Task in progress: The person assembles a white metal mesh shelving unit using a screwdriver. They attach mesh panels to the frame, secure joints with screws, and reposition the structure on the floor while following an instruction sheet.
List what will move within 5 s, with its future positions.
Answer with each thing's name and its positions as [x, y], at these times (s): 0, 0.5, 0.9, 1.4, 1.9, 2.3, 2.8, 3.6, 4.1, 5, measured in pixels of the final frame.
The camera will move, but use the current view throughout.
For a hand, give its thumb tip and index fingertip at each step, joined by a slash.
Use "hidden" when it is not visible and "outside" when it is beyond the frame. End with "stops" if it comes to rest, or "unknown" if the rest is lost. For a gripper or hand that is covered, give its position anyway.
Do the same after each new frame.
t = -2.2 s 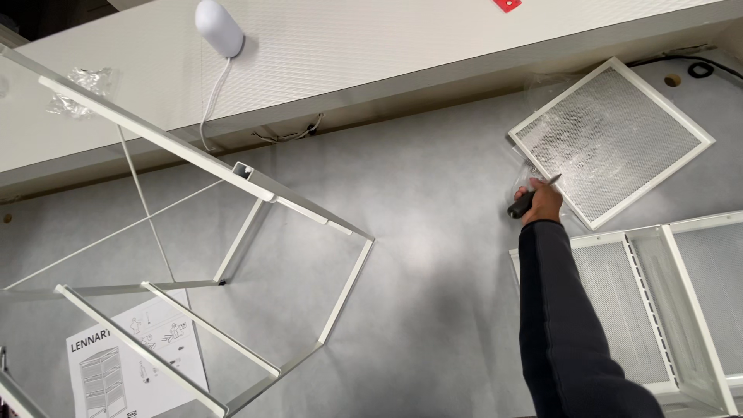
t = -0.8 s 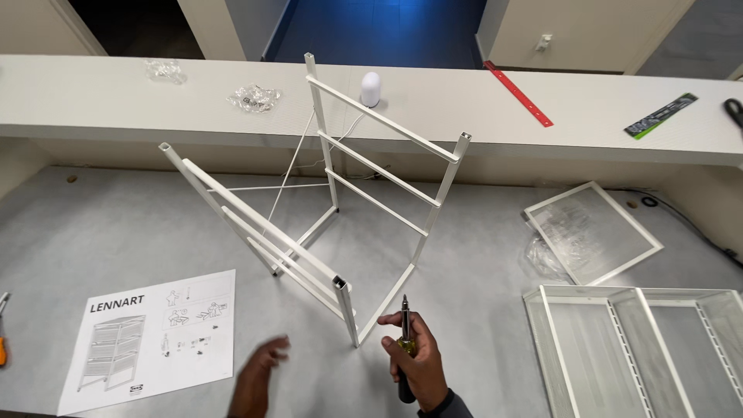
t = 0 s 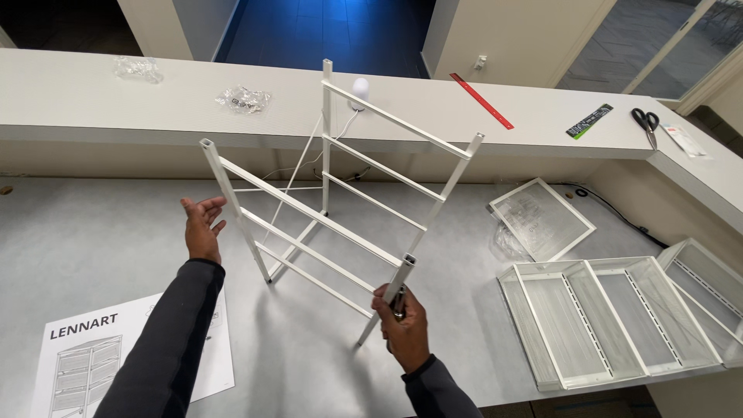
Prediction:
black and yellow-green screwdriver: [398, 309] [433, 348] [455, 362] [483, 389] [365, 387] [410, 382] [456, 335] [461, 335] [445, 295] [448, 263]
white metal shelving frame: [342, 221] [371, 236] [388, 248] [415, 247] [438, 264] [418, 254] [387, 255] [366, 271] [359, 279] [363, 265]
small black caster wheel: [325, 215] hidden hidden hidden hidden [291, 281] hidden hidden outside hidden
small black caster wheel: [269, 282] [287, 295] [293, 310] [314, 327] [329, 356] [348, 405] outside outside outside [435, 382]
left hand: [181, 203]/[222, 200] [275, 195]/[305, 214] [307, 218]/[315, 198] [325, 236]/[333, 227] [349, 231]/[349, 249] [402, 244]/[382, 259] [397, 227]/[379, 227] [386, 249]/[362, 230] [371, 234]/[346, 229] [265, 359]/[273, 358]
right hand: [374, 299]/[377, 298] [423, 321]/[418, 324] [450, 330]/[447, 330] [481, 352]/[503, 361] [347, 383]/[365, 357] [397, 362]/[417, 344] [438, 321]/[448, 305] [439, 312]/[447, 296] [424, 289]/[430, 276] [436, 259]/[437, 250]

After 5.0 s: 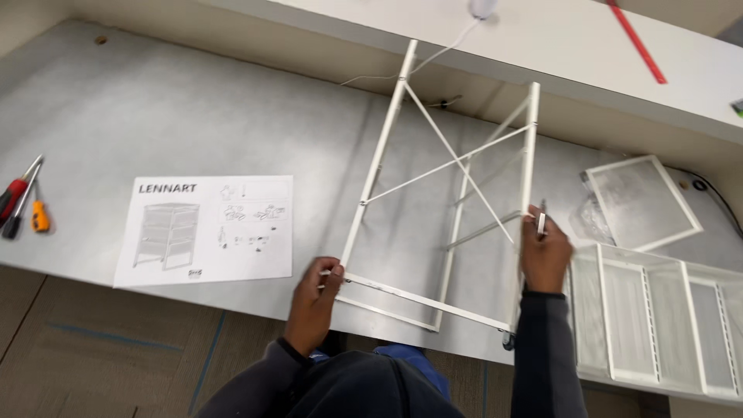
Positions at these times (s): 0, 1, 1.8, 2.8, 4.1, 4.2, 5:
black and yellow-green screwdriver: [541, 226] [393, 274] [345, 257] [343, 246] [342, 260] [348, 269] [563, 287]
white metal shelving frame: [443, 203] [448, 208] [422, 193] [420, 196] [423, 187] [417, 183] [440, 185]
small black caster wheel: [509, 341] [501, 315] stops
left hand: [339, 269]/[343, 269] [347, 266]/[353, 292] [338, 266]/[349, 292] [311, 293]/[326, 316] [270, 265]/[287, 268] [296, 277]/[311, 279] [456, 322]/[457, 323]
right hand: [530, 218]/[530, 209] [383, 244]/[381, 250] [340, 253]/[328, 241] [346, 247]/[331, 237] [330, 250]/[328, 239] [327, 254]/[325, 241] [550, 276]/[533, 277]

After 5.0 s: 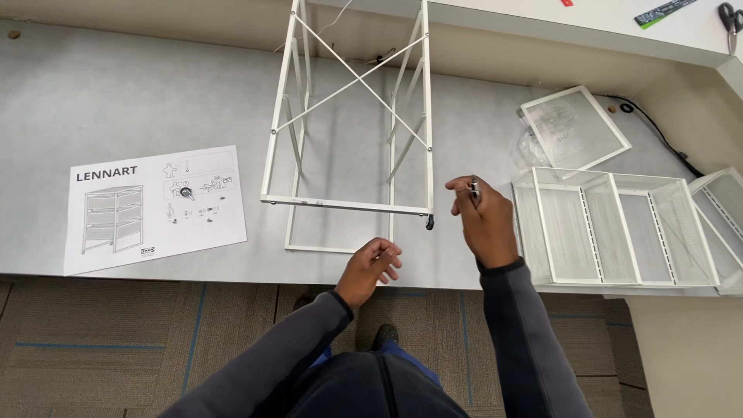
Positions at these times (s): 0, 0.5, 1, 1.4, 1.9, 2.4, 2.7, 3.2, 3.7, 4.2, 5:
black and yellow-green screwdriver: [475, 193] [435, 182] [430, 175] [422, 153] [425, 149] [437, 161] [444, 182] [449, 187] [451, 187] [466, 189] [468, 213]
white metal shelving frame: [352, 116] [360, 119] [356, 121] [353, 118] [356, 115] [362, 122] [365, 124] [367, 122] [370, 122] [376, 128] [359, 121]
small black caster wheel: [430, 223] [434, 216] hidden hidden hidden hidden hidden hidden [203, 211] [192, 201] [192, 201]
left hand: [394, 249]/[398, 253] [434, 218]/[432, 222] [434, 207]/[438, 228] [431, 207]/[435, 231] [406, 270]/[411, 284] [334, 305]/[339, 314] [297, 300]/[306, 307] [226, 261]/[236, 266] [202, 217]/[205, 225] [278, 229]/[283, 230] [277, 187]/[298, 201]
right hand: [461, 184]/[449, 190] [421, 184]/[426, 198] [419, 180]/[420, 197] [416, 159]/[414, 179] [420, 153]/[417, 176] [424, 154]/[421, 173] [428, 156]/[426, 176] [433, 158]/[432, 177] [435, 155]/[434, 173] [443, 170]/[456, 182] [452, 198]/[454, 223]

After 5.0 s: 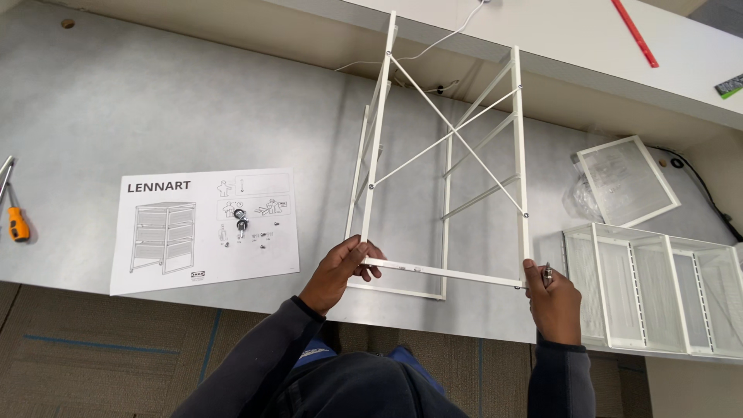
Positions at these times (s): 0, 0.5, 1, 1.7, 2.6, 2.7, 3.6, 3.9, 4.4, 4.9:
black and yellow-green screwdriver: [546, 281] [552, 314] [417, 296] [454, 240] [411, 170] [410, 168] [414, 170] [421, 173] [395, 173] [392, 167]
white metal shelving frame: [445, 174] [448, 181] [448, 181] [448, 181] [458, 183] [458, 183] [468, 186] stops
left hand: [364, 243]/[379, 256] [367, 251]/[360, 260] [428, 302]/[432, 300] [393, 230]/[392, 229] [417, 259]/[416, 256] [415, 260]/[415, 257] [397, 232]/[380, 212] [439, 185]/[445, 151] [430, 161]/[391, 139] [418, 169]/[397, 141]
right hand: [530, 263]/[526, 286] [535, 276]/[534, 274] [412, 309]/[408, 247] [485, 260]/[471, 231] [410, 166]/[408, 145] [407, 166]/[406, 145] [417, 171]/[399, 153] [412, 172]/[387, 163] [401, 177]/[378, 170] [380, 200]/[368, 157]

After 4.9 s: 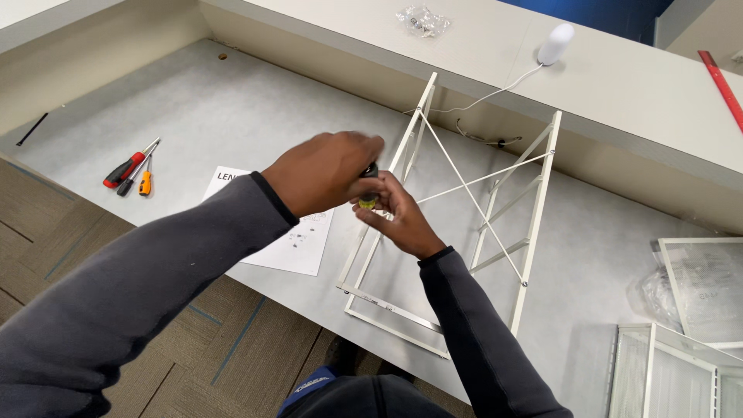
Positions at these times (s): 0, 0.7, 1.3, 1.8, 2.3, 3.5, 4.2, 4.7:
black and yellow-green screwdriver: [368, 186] [368, 190] [359, 191] [369, 189] [377, 180] [373, 176] [387, 174] [391, 180]
white metal shelving frame: [453, 223] [453, 223] [453, 223] [453, 223] [453, 223] [448, 217] [443, 212] [439, 211]
left hand: [381, 190]/[371, 163] [371, 172]/[372, 159] [375, 172]/[371, 148] [358, 207]/[385, 176] [368, 183]/[372, 150] [380, 221]/[372, 216] [382, 220]/[376, 218] [384, 223]/[376, 220]
right hand: [356, 213]/[358, 176] [351, 201]/[352, 181] [341, 209]/[341, 192] [348, 207]/[350, 197] [354, 201]/[354, 191] [374, 179]/[370, 168] [408, 167]/[375, 166] [405, 176]/[388, 157]

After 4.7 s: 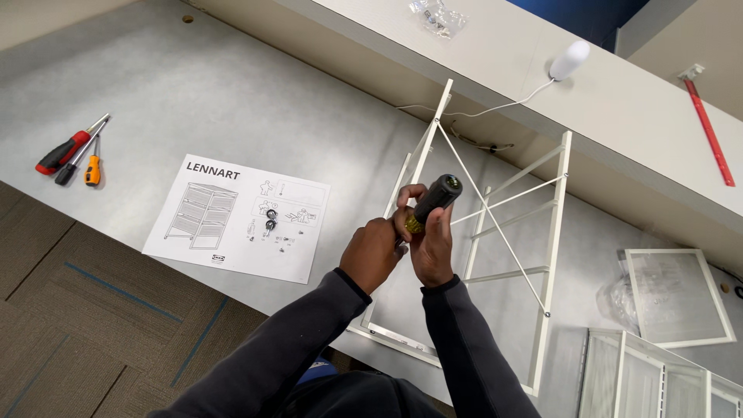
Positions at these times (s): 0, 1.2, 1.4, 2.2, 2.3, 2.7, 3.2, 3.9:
black and yellow-green screwdriver: [427, 209] [429, 209] [428, 209] [433, 217] [428, 216] [422, 219] [434, 222] [493, 297]
left hand: [403, 245]/[393, 241] [400, 252]/[392, 241] [399, 253]/[391, 241] [399, 257]/[390, 246] [400, 256]/[390, 244] [398, 257]/[390, 245] [402, 252]/[393, 253] [304, 238]/[298, 237]
right hand: [447, 208]/[422, 181] [451, 207]/[415, 193] [446, 215]/[420, 191] [425, 215]/[424, 202] [426, 217]/[417, 203] [426, 223]/[420, 201] [453, 226]/[429, 201] [541, 304]/[508, 278]

